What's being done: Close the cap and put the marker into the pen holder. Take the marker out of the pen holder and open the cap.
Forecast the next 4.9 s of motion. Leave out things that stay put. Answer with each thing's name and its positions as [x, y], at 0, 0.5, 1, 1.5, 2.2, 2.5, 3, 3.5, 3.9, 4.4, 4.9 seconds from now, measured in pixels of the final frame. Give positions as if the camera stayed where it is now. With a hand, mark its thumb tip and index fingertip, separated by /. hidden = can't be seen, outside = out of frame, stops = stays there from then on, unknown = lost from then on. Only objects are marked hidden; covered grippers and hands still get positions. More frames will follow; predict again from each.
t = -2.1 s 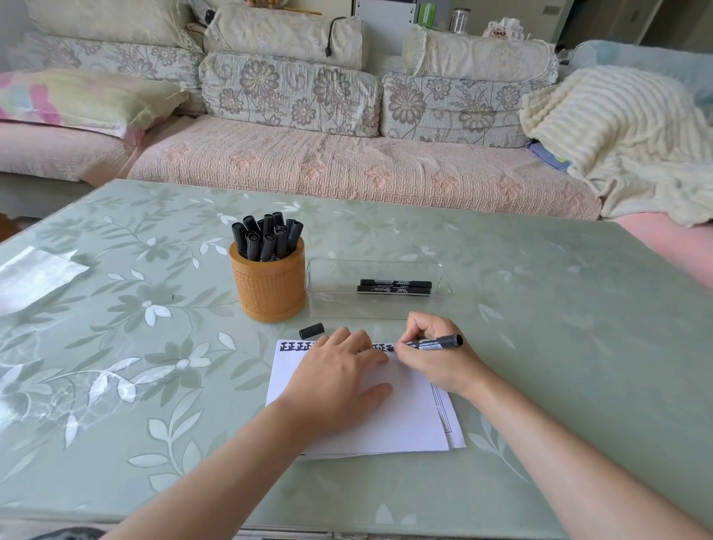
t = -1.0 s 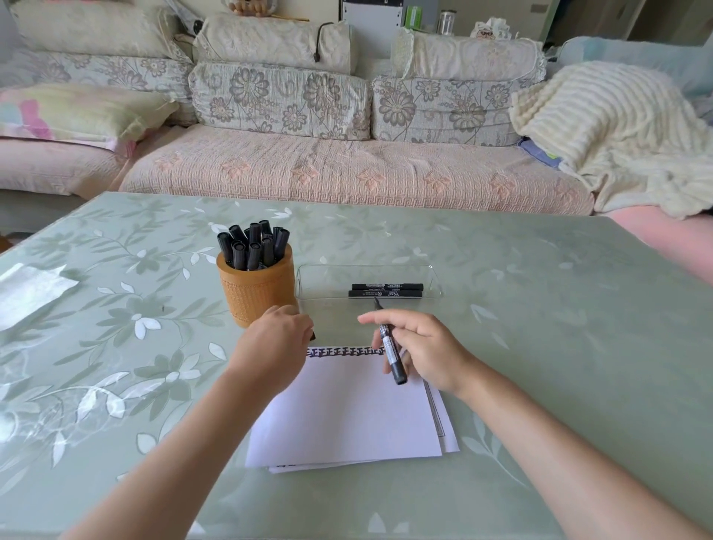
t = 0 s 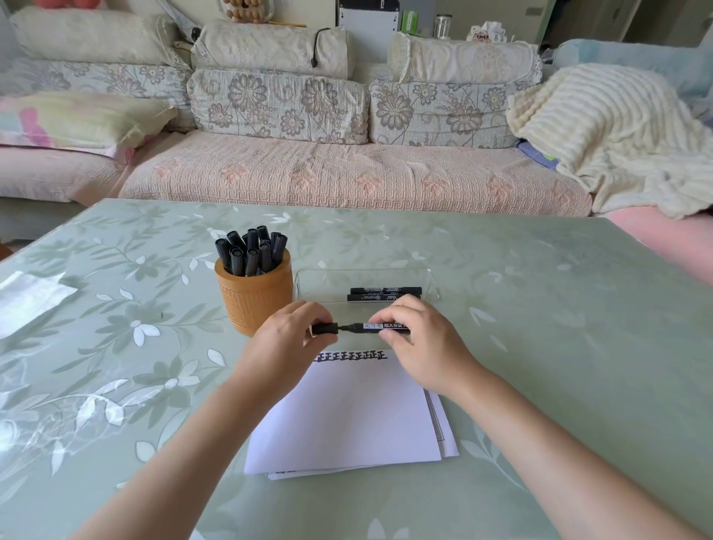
black marker: [379, 327] [372, 338] [343, 328] [309, 251] [272, 239] [270, 241] [276, 237] [275, 234] [273, 241] [275, 253] hidden
left hand: [333, 335]/[329, 328] [344, 333]/[339, 346] [329, 333]/[332, 329] [322, 369]/[317, 332] [321, 376]/[318, 341] [324, 376]/[321, 342] [232, 257]/[197, 227] [273, 263]/[243, 218] [281, 263]/[242, 205] [259, 228]/[253, 215] [246, 236]/[258, 207]
right hand: [383, 329]/[370, 323] [366, 344]/[362, 335] [351, 329]/[329, 320] [311, 252]/[316, 245] [278, 239]/[276, 208] [273, 237]/[278, 216] [282, 233]/[281, 207] [279, 228]/[278, 205] [281, 233]/[268, 217] [278, 257]/[265, 221] [273, 266]/[278, 219]

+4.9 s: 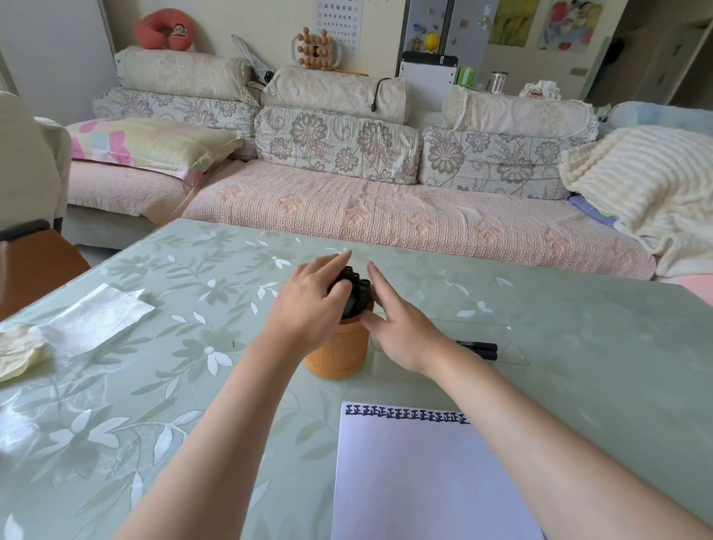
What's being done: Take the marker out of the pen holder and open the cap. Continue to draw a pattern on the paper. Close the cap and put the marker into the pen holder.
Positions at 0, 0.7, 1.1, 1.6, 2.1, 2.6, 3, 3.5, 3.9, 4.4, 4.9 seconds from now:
black marker: [461, 354] [456, 351] [457, 352] [462, 366] [487, 395] [488, 397] [478, 411] [470, 406] [499, 398] [510, 388] [532, 411]
left hand: [344, 279]/[352, 249] [438, 427]/[440, 395] [440, 433]/[441, 399] [419, 389]/[415, 362] [453, 403]/[457, 395] [448, 389]/[455, 358] [458, 409]/[454, 411] [454, 402]/[442, 404] [401, 392]/[409, 380] [443, 416]/[444, 413] [481, 486]/[475, 455]
right hand: [361, 310]/[368, 262] [465, 343]/[453, 343] [462, 353]/[456, 353] [484, 373]/[464, 365] [485, 404]/[492, 383] [481, 390]/[469, 396] [474, 411]/[465, 416] [468, 407]/[469, 412] [493, 395]/[473, 383] [526, 397]/[487, 369] [490, 412]/[497, 410]

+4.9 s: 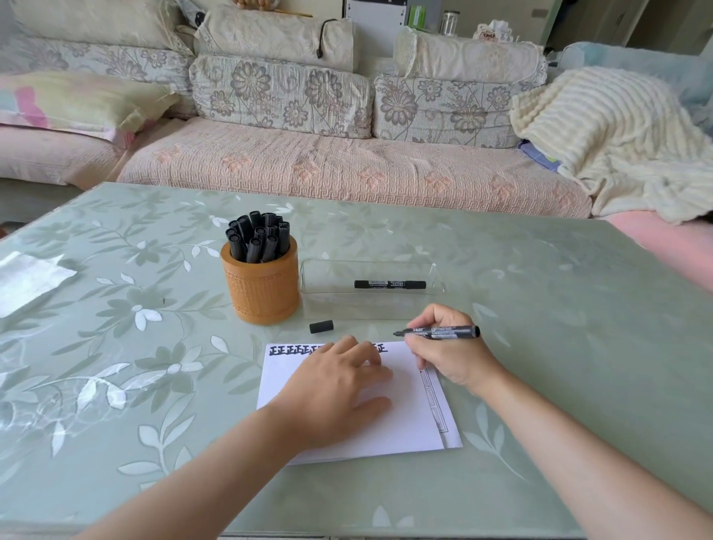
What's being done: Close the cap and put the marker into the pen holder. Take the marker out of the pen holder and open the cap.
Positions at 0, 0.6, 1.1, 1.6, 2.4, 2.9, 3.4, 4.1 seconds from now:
black marker: [441, 333] [430, 340] [431, 344] [431, 345] [393, 341] [397, 312] [378, 321] [356, 320]
black marker cap: [321, 326] [321, 326] [321, 326] [321, 326] [329, 327] [330, 313] [345, 317] hidden
left hand: [391, 398]/[391, 375] [388, 397]/[390, 373] [388, 398]/[390, 372] [389, 399]/[390, 372] [319, 320]/[322, 330] [327, 312]/[330, 307] [345, 321]/[351, 314] [329, 314]/[332, 317]
right hand: [408, 338]/[412, 335] [398, 344]/[413, 348] [403, 347]/[417, 348] [400, 350]/[416, 350] [403, 326]/[365, 308] [398, 316]/[390, 305] [383, 324]/[375, 317] [355, 321]/[351, 323]

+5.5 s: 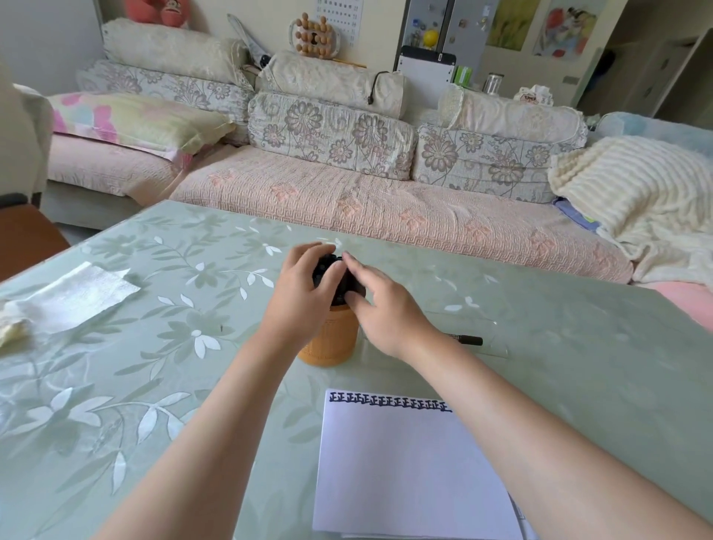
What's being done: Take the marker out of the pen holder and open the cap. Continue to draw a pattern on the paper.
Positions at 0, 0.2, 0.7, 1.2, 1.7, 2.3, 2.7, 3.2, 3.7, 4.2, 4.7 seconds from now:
black marker: [452, 337] [449, 337] [442, 336] [448, 344] [462, 344] [472, 391] [483, 381] [467, 403] [457, 397] [480, 385] [496, 387]
black marker cap: hidden hidden hidden hidden hidden hidden hidden hidden hidden [380, 375] [395, 389]
left hand: [337, 261]/[333, 243] [338, 260]/[333, 232] [412, 334]/[415, 319] [432, 429]/[429, 388] [435, 411]/[424, 373] [444, 388]/[445, 385] [469, 392]/[452, 394] [451, 400]/[439, 396] [441, 390]/[426, 393] [388, 375]/[388, 363] [427, 387]/[421, 385]
right hand: [350, 292]/[346, 250] [369, 301]/[375, 246] [451, 331]/[431, 332] [437, 346]/[432, 342] [445, 340]/[439, 339] [470, 399]/[484, 390] [477, 358]/[465, 358] [458, 398]/[470, 423] [456, 390]/[469, 414] [478, 382]/[458, 364] [512, 388]/[470, 363]

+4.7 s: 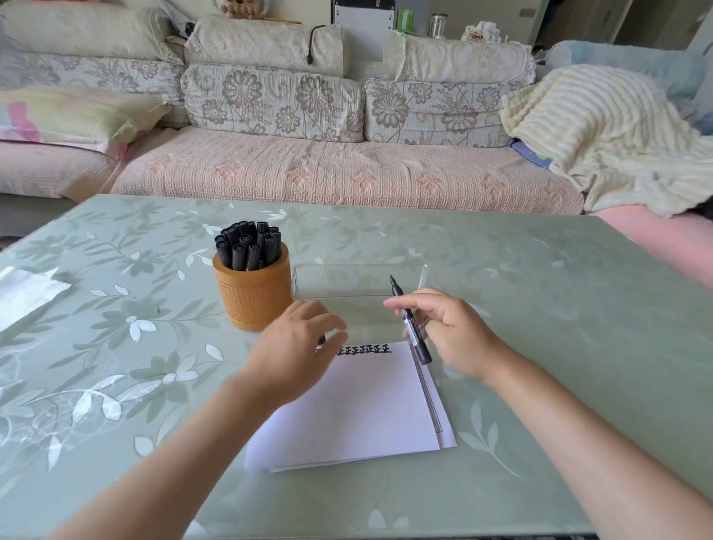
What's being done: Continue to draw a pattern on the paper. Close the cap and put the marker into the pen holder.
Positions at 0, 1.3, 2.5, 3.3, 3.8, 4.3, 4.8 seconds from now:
black marker: [410, 323] [430, 346] [437, 334] [379, 317] [384, 320] [363, 330] [344, 315]
black marker cap: [320, 340] [313, 340] [313, 340] [316, 339] [326, 320] [333, 331] hidden
left hand: [346, 332]/[346, 332] [382, 403]/[383, 383] [387, 406]/[392, 379] [312, 328]/[315, 331] [326, 322]/[325, 312] [336, 333]/[340, 328] [323, 312]/[327, 310]
right hand: [431, 322]/[385, 304] [402, 350]/[417, 350] [402, 337]/[409, 335] [391, 321]/[383, 317] [388, 321]/[372, 313] [367, 343]/[360, 325] [343, 320]/[334, 317]

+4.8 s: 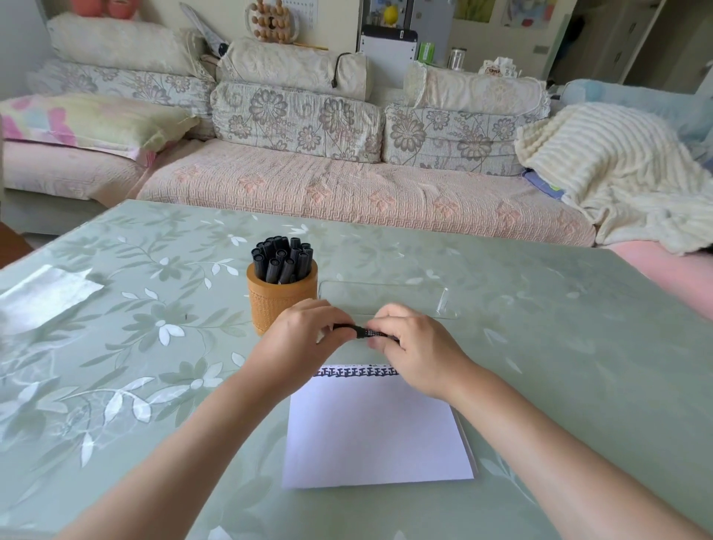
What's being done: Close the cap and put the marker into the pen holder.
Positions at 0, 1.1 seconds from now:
black marker: [372, 333] [289, 265]
left hand: [353, 329]/[357, 327] [269, 252]/[268, 222]
right hand: [370, 337]/[361, 334] [290, 269]/[283, 240]

